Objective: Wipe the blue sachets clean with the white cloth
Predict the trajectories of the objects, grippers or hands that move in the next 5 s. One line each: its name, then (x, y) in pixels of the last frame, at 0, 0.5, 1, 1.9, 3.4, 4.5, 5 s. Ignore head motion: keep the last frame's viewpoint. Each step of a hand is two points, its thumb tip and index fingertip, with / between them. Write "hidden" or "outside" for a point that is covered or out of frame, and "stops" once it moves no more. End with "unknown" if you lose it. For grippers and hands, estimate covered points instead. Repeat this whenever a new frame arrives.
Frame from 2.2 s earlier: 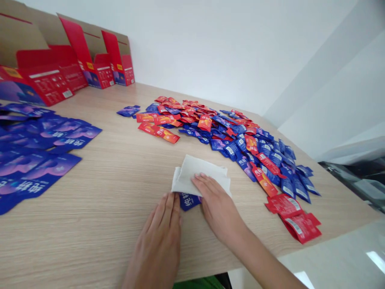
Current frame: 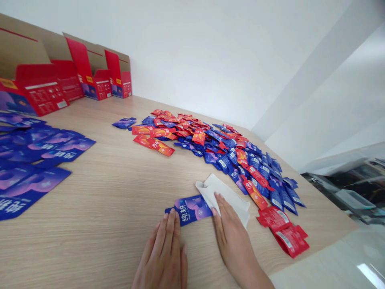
white cloth: (223, 199) (206, 200) (186, 204) (226, 199) (192, 204) (231, 197) (231, 195)
blue sachet: (191, 210) (184, 214) (188, 212) (194, 210) hidden (199, 205) (196, 207)
left hand: (177, 247)/(181, 218) (176, 248)/(180, 220) (176, 252)/(180, 225) (178, 250)/(185, 220) (180, 259)/(186, 228) (189, 217)/(190, 203) (185, 206)/(185, 206)
right hand: (212, 213)/(211, 195) (199, 218)/(195, 198) (184, 225)/(176, 203) (216, 212)/(215, 195) (190, 222)/(182, 201) (232, 209)/(224, 202) (239, 207)/(229, 202)

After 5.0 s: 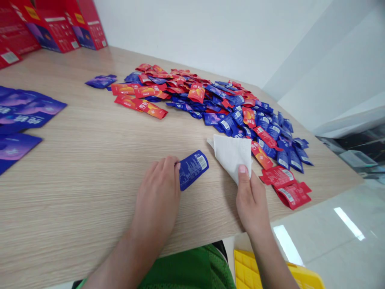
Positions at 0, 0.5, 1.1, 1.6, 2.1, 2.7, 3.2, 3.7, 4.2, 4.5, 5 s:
white cloth: (232, 156) (186, 165) (209, 160) (215, 159) (216, 161) (216, 165) (191, 167) (183, 171) (217, 160) (202, 163) (186, 165)
blue sachet: (191, 169) (188, 172) (184, 175) (187, 174) (186, 175) (185, 175) (186, 174) (187, 173) (188, 171) (180, 176) (183, 175)
left hand: (178, 168)/(179, 169) (176, 204)/(185, 183) (179, 217)/(179, 187) (178, 211)/(175, 184) (176, 215)/(176, 185) (175, 214)/(175, 184) (175, 217)/(177, 189) (175, 215)/(177, 190) (176, 215)/(176, 184) (178, 215)/(177, 185) (178, 215)/(178, 187)
right hand: (241, 167)/(229, 163) (185, 186)/(175, 168) (200, 178)/(196, 158) (209, 171)/(207, 156) (207, 177)/(205, 161) (208, 184)/(205, 164) (182, 192)/(175, 170) (183, 192)/(176, 166) (208, 175)/(207, 154) (193, 182)/(187, 163) (184, 188)/(175, 168)

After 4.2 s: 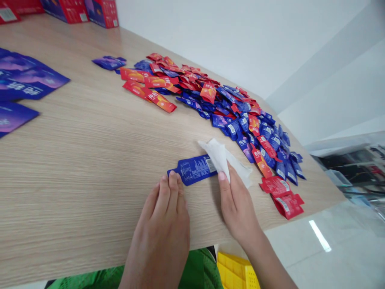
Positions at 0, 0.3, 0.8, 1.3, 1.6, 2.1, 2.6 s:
white cloth: (225, 161) (209, 163) (194, 163) (191, 166) (226, 162) (212, 160) (196, 164)
blue sachet: (195, 169) (185, 174) (189, 172) (192, 171) (194, 170) (189, 172) hidden
right hand: (215, 176)/(215, 155) (199, 181)/(194, 161) (190, 185)/(181, 164) (191, 187)/(184, 163) (215, 176)/(215, 159) (205, 178)/(200, 158) (193, 184)/(183, 165)

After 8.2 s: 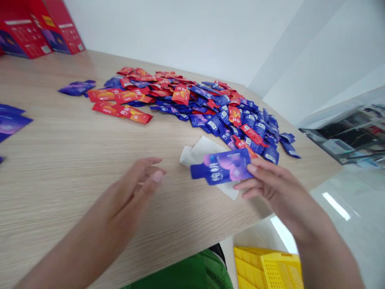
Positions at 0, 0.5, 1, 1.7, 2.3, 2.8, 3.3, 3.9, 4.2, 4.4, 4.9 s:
white cloth: (211, 157) (211, 157) (211, 157) (211, 160) (162, 172) (175, 165) (205, 164) (215, 164) (166, 172) (210, 165) (205, 165)
blue sachet: (224, 167) (165, 184) (173, 187) (167, 190) (165, 197) (169, 187) (176, 182) (178, 182) (178, 183) (178, 184) (174, 184)
left hand: (160, 173)/(163, 164) (151, 185)/(152, 181) (168, 210)/(172, 182) (158, 227)/(151, 193) (160, 226)/(162, 198) (161, 222)/(162, 197) (161, 220)/(162, 194) (160, 219)/(163, 195) (158, 222)/(163, 199) (160, 218)/(162, 195) (160, 220)/(161, 195)
right hand: (249, 165)/(245, 162) (230, 166)/(223, 166) (284, 157)/(280, 153) (202, 177)/(202, 161) (175, 194)/(154, 175) (185, 189)/(170, 166) (201, 181)/(192, 161) (207, 180)/(199, 162) (179, 197)/(157, 178) (208, 184)/(196, 165) (204, 186)/(192, 167)

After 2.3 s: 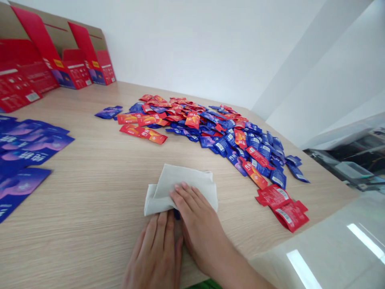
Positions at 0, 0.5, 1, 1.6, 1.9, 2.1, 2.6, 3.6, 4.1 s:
white cloth: (182, 190) (194, 186) (218, 185) (226, 185) (183, 191) (221, 185) (217, 186) (215, 184) (203, 186)
blue sachet: (177, 214) (181, 205) (188, 200) (190, 200) (189, 201) (189, 202) (186, 202) (184, 202) (182, 206)
left hand: (171, 245)/(175, 215) (172, 241)/(175, 214) stops
right hand: (188, 212)/(170, 192) (198, 208)/(185, 184) (211, 201)/(203, 180) (217, 200)/(209, 181) (191, 216)/(171, 195) (218, 204)/(206, 184) (214, 206)/(203, 186) (212, 199)/(205, 185) (205, 205)/(195, 188)

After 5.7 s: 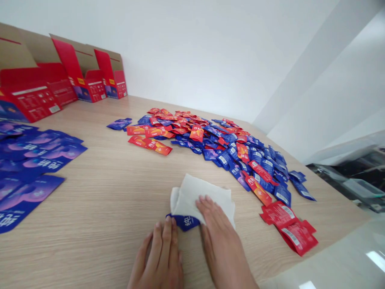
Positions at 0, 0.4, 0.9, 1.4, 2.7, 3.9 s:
white cloth: (203, 201) (180, 210) (181, 210) (218, 197) (223, 197) (217, 199)
blue sachet: (185, 222) (187, 220) (190, 217) (192, 214) (196, 212) (195, 218)
left hand: (174, 256)/(176, 228) (175, 257)/(176, 236) (176, 264)/(177, 233) (168, 269)/(177, 231) (178, 222)/(177, 203) (190, 260)/(184, 225)
right hand: (206, 223)/(195, 202) (189, 232)/(169, 212) (195, 232)/(177, 213) (216, 218)/(208, 197) (233, 205)/(224, 198) (217, 219)/(210, 201)

